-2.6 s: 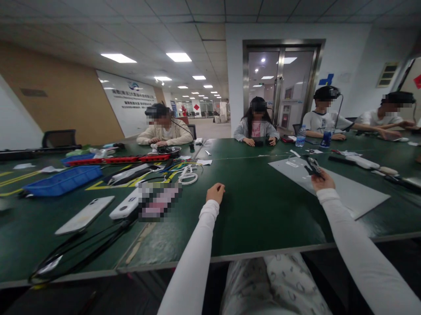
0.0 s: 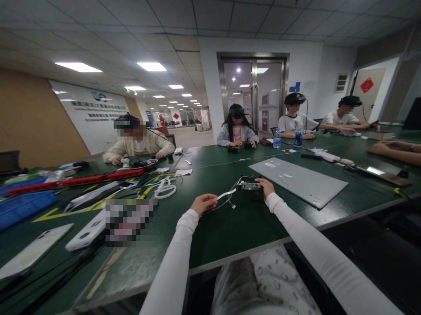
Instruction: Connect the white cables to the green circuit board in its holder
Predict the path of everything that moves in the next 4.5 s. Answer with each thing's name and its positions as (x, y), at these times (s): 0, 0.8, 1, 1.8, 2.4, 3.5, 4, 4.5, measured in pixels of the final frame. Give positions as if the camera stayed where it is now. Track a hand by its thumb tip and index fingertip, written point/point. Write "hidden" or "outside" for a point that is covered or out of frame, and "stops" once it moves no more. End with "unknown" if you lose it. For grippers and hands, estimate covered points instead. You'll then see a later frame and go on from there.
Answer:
green circuit board in black holder with wires: (249, 185) (244, 196) (243, 196) (241, 198) (237, 199) stops
white flat ribbon cable: (226, 194) (208, 185) (208, 182) (202, 185) (198, 187) hidden (196, 200) (196, 200)
left hand: (218, 200)/(217, 198) (211, 194)/(208, 193) (210, 193)/(208, 193) unknown
right hand: (259, 183)/(256, 180) (253, 189)/(248, 183) (252, 190)/(249, 181) (252, 192)/(250, 186) (245, 198)/(245, 193) (245, 202)/(243, 195) stops

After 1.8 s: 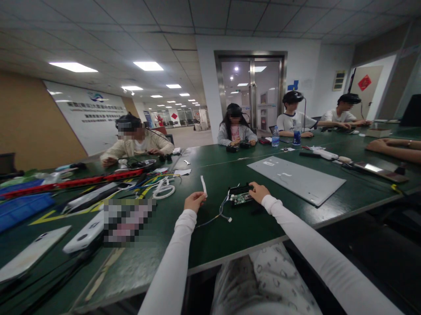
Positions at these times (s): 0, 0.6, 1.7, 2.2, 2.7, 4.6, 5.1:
white flat ribbon cable: (201, 185) (196, 187) hidden (185, 202) stops
short white ribbon cable: hidden (229, 188) (229, 188) (229, 188) (226, 189) (184, 196) (184, 196)
right hand: (250, 191)/(249, 186) (243, 197)/(244, 192) (243, 201)/(242, 194) (243, 201)/(242, 194) (244, 202)/(242, 195) (282, 172)/(285, 172) (289, 172)/(289, 174)

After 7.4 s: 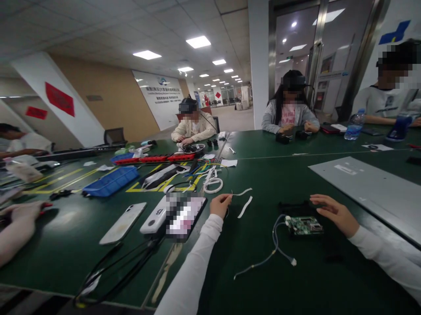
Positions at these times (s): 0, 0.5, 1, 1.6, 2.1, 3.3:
white flat ribbon cable: (242, 192) (229, 188) (229, 191) (229, 194) (230, 194) (227, 196)
left hand: (232, 197)/(232, 197) (229, 196)/(230, 197) (227, 200)/(228, 199) (227, 202)/(228, 201) stops
right hand: (318, 211)/(312, 202) (320, 213)/(313, 204) (318, 220)/(311, 208) stops

